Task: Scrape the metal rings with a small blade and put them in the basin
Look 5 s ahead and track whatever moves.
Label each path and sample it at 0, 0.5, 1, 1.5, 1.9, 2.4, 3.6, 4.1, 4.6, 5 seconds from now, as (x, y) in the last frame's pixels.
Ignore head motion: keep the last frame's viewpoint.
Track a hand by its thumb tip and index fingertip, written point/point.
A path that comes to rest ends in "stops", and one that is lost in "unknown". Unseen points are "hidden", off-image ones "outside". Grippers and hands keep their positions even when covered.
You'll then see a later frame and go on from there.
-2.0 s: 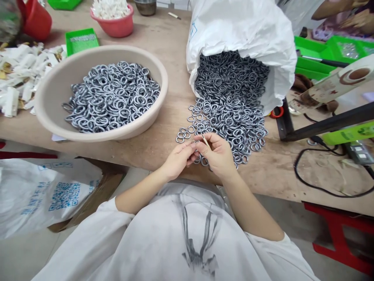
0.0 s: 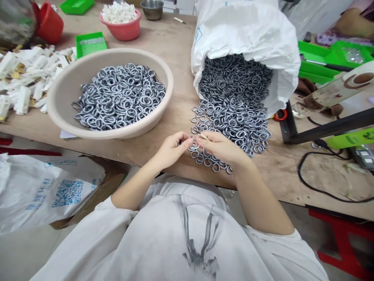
small blade with pale handle: (203, 137) (206, 139) (207, 142) (207, 139) (206, 147) (200, 148) (187, 133) (205, 140) (194, 148) (194, 135)
metal ring: (192, 140) (194, 142) (194, 142) (194, 142) (194, 143) (195, 144) (167, 151) hidden hidden hidden
metal ring: hidden hidden hidden hidden hidden hidden hidden (192, 142) (187, 141) (179, 149)
left hand: (193, 139)/(191, 145) (201, 142)/(194, 150) unknown
right hand: (194, 138)/(199, 147) (193, 141)/(192, 142) (195, 142)/(192, 143) (196, 141)/(190, 139) (193, 150)/(188, 145) (197, 150)/(203, 160) (179, 138)/(182, 138) (194, 137)/(193, 141) (189, 149)/(192, 159) (189, 137)/(192, 135)

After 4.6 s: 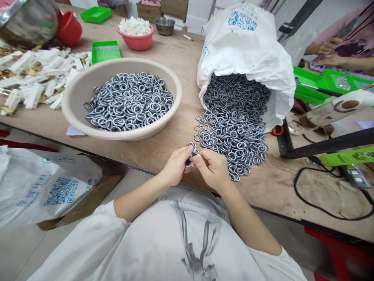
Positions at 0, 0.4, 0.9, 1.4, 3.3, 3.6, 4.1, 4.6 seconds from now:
small blade with pale handle: (197, 155) (197, 143) (201, 144) (210, 147) (204, 150) (206, 151) (196, 157) (211, 141)
metal ring: (192, 148) (183, 154) hidden hidden hidden hidden hidden hidden
metal ring: hidden hidden (194, 143) (194, 152) hidden hidden hidden hidden
metal ring: hidden hidden hidden hidden (195, 152) (196, 152) (193, 152) (193, 166)
left hand: (197, 145)/(191, 158) (187, 150)/(186, 160) (187, 142)/(187, 151) (200, 147)/(193, 158) (199, 146)/(196, 156) (200, 149)/(195, 160) (199, 147)/(192, 158) (196, 157)/(190, 171)
right hand: (193, 156)/(195, 165) (192, 144)/(195, 142) (192, 144)/(191, 150) (202, 145)/(201, 157) (194, 147)/(192, 148) (198, 148)/(195, 150) (192, 157)/(196, 168) (201, 138)/(206, 151)

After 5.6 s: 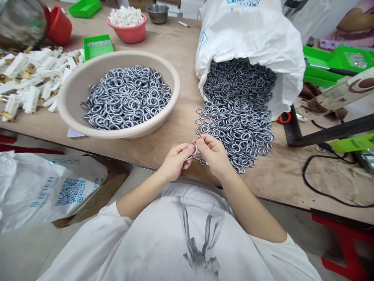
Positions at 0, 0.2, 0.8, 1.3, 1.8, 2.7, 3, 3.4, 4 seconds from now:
small blade with pale handle: (202, 140) (199, 147) (212, 137) (207, 137) (209, 145) (198, 133) (195, 130) (205, 140) (207, 141)
metal ring: hidden hidden hidden hidden (199, 148) (197, 156) (187, 142) hidden hidden
left hand: (197, 146)/(192, 156) (196, 146)/(190, 155) (186, 142)/(186, 155) (153, 102)/(144, 92) (204, 141)/(197, 155) (199, 144)/(192, 158) (189, 141)/(190, 138) (201, 147)/(198, 148) (205, 141)/(197, 153)
right hand: (197, 140)/(195, 144) (194, 148)/(200, 156) (203, 136)/(205, 144) (200, 138)/(202, 143) (198, 147)/(199, 144) (218, 129)/(218, 145) (196, 133)/(199, 132) (198, 145)/(201, 153) (202, 143)/(203, 143)

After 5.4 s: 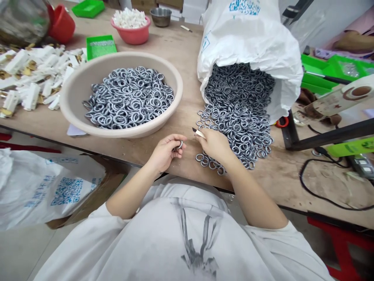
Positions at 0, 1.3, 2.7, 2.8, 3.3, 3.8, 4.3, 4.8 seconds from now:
small blade with pale handle: (199, 133) (199, 151) (212, 141) (210, 143) (201, 151) (218, 133) (210, 123) (212, 134)
metal ring: hidden hidden (199, 145) (198, 145) (198, 145) (204, 159) (184, 147) hidden
left hand: (183, 142)/(185, 139) (199, 138)/(191, 155) (202, 139)/(203, 153) (201, 139)/(199, 152) (203, 140)/(197, 154) (207, 151)/(198, 164) (188, 135)/(190, 142) (208, 140)/(201, 151)
right hand: (196, 136)/(199, 139) (197, 152)/(201, 160) (201, 140)/(198, 146) (197, 145)/(198, 146) (200, 154)/(203, 162) (215, 135)/(215, 148) (209, 125)/(209, 128) (205, 131)/(206, 146)

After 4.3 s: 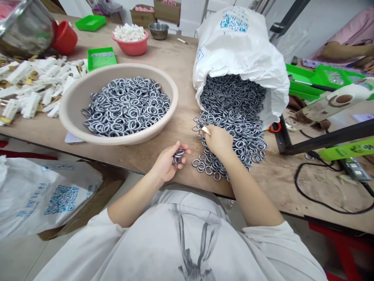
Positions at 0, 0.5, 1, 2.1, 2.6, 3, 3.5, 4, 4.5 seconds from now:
small blade with pale handle: (206, 130) (206, 141) (203, 155) (201, 131) (214, 148) (214, 149) (199, 161) (212, 149) (201, 153)
left hand: (183, 141)/(186, 148) (202, 147)/(197, 157) (195, 145)/(190, 158) (163, 118)/(156, 107) (207, 148)/(200, 162) (202, 144)/(195, 166) (201, 145)/(194, 164) (200, 147)/(192, 170) (200, 150)/(195, 163)
right hand: (205, 131)/(205, 134) (200, 138)/(201, 152) (201, 157)/(201, 164) (195, 135)/(194, 139) (206, 149)/(202, 150) (208, 150)/(205, 158) (195, 162)/(204, 170) (208, 149)/(214, 163) (191, 156)/(190, 153)

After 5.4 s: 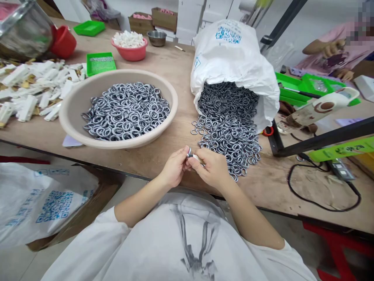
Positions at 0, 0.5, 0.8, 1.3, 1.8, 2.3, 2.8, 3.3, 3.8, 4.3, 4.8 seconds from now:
small blade with pale handle: (194, 157) (206, 133) (193, 130) (199, 149) (196, 158) (201, 139) (207, 148) (207, 153) (196, 159) (201, 135) (205, 146)
metal ring: (189, 152) (191, 160) (184, 153) hidden hidden hidden hidden hidden hidden hidden hidden
metal ring: hidden hidden hidden hidden hidden hidden (197, 154) (196, 156) (194, 154) (189, 156) hidden
left hand: (191, 145)/(188, 158) (194, 152)/(189, 165) (188, 149)/(190, 147) (195, 148)/(192, 158) (195, 149)/(189, 160) (193, 152)/(192, 156) (200, 147)/(199, 160) (200, 149)/(194, 162) (196, 148)/(190, 161) (193, 150)/(192, 157) (201, 150)/(198, 161)
right hand: (189, 158)/(196, 165) (202, 133)/(206, 144) (193, 132)/(195, 129) (191, 150)/(192, 148) (191, 161)/(200, 171) (199, 143)/(203, 140) (198, 147)/(198, 155) (199, 152)/(196, 154) (192, 162)/(200, 172) (200, 137)/(204, 137) (198, 150)/(197, 156)

